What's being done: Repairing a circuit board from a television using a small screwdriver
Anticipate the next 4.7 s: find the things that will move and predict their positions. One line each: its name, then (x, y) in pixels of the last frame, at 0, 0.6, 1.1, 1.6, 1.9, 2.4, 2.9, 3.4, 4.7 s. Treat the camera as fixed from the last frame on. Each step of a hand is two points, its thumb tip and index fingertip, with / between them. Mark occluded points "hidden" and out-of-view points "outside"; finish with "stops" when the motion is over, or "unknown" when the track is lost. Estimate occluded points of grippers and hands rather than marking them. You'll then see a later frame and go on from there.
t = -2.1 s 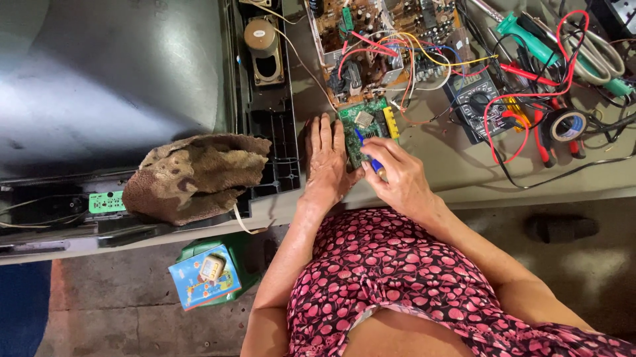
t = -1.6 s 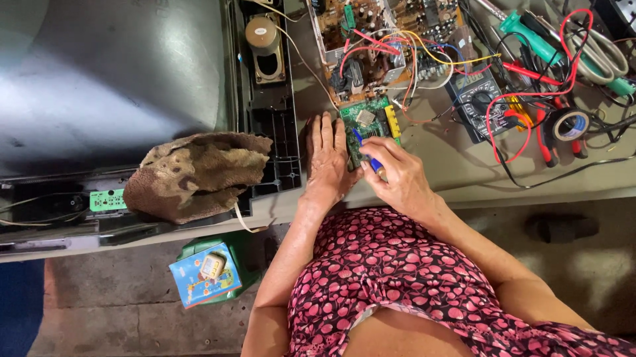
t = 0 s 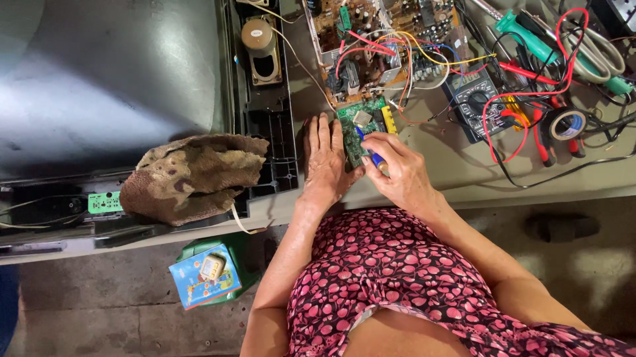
small blue screwdriver: (373, 152) (372, 151) (372, 152) (373, 155) (374, 156) (391, 132) (405, 128) (414, 112) (417, 109)
left hand: (362, 172)/(337, 122) (361, 172)/(338, 123) (362, 173)/(337, 123) (362, 173)/(338, 123) (364, 171)/(338, 123) (370, 172)/(339, 121) (376, 172)/(345, 116) (379, 170)/(353, 111) (385, 174)/(359, 112)
right hand: (365, 155)/(362, 146) (364, 156)/(361, 147) (366, 156)/(362, 147) (368, 157)/(363, 149) (368, 158)/(364, 150) (387, 140)/(385, 127) (398, 132)/(397, 120) (406, 116)/(405, 105) (410, 113)/(409, 101)

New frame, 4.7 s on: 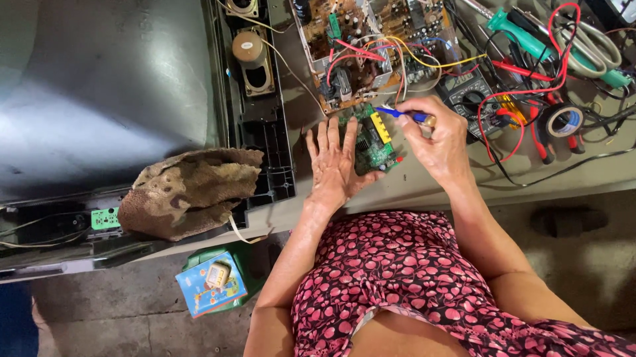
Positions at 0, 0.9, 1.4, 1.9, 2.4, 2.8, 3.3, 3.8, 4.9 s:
small blue screwdriver: (407, 115) (460, 146) (441, 181) (425, 161) (418, 148) (407, 144) (377, 127) stops
small green circuit board with yellow ports: (368, 140) (372, 154) (371, 150) (343, 128) (338, 133) (341, 135) (346, 134) stops
left hand: (381, 179)/(352, 118) (354, 145)/(344, 129) (364, 148)/(343, 128) (327, 136)/(317, 123) (325, 142)/(298, 125) (343, 154)/(308, 128) (360, 145)/(333, 113) (362, 147)/(337, 115) (363, 148)/(338, 112)
right hand: (401, 119)/(399, 108) (441, 132)/(435, 137) (419, 157)/(412, 161) (409, 136)/(398, 129) (417, 130)/(404, 115) (407, 129)/(400, 114) (376, 130)/(377, 116) (373, 129)/(371, 119) (373, 128)/(368, 120)

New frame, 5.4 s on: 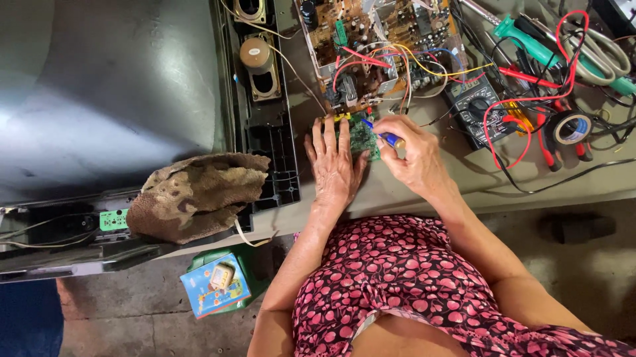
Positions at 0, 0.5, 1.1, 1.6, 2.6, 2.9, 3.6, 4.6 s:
small blue screwdriver: (384, 134) (381, 135) (381, 136) (381, 136) (373, 136) (388, 133) (392, 136) (378, 166)
right hand: (379, 137)/(374, 130) (378, 140)/(372, 131) (378, 140)/(370, 132) (376, 141)/(370, 135) (371, 142)/(363, 134) (382, 141)/(376, 128) (383, 140)/(380, 131) (371, 169)/(368, 161)

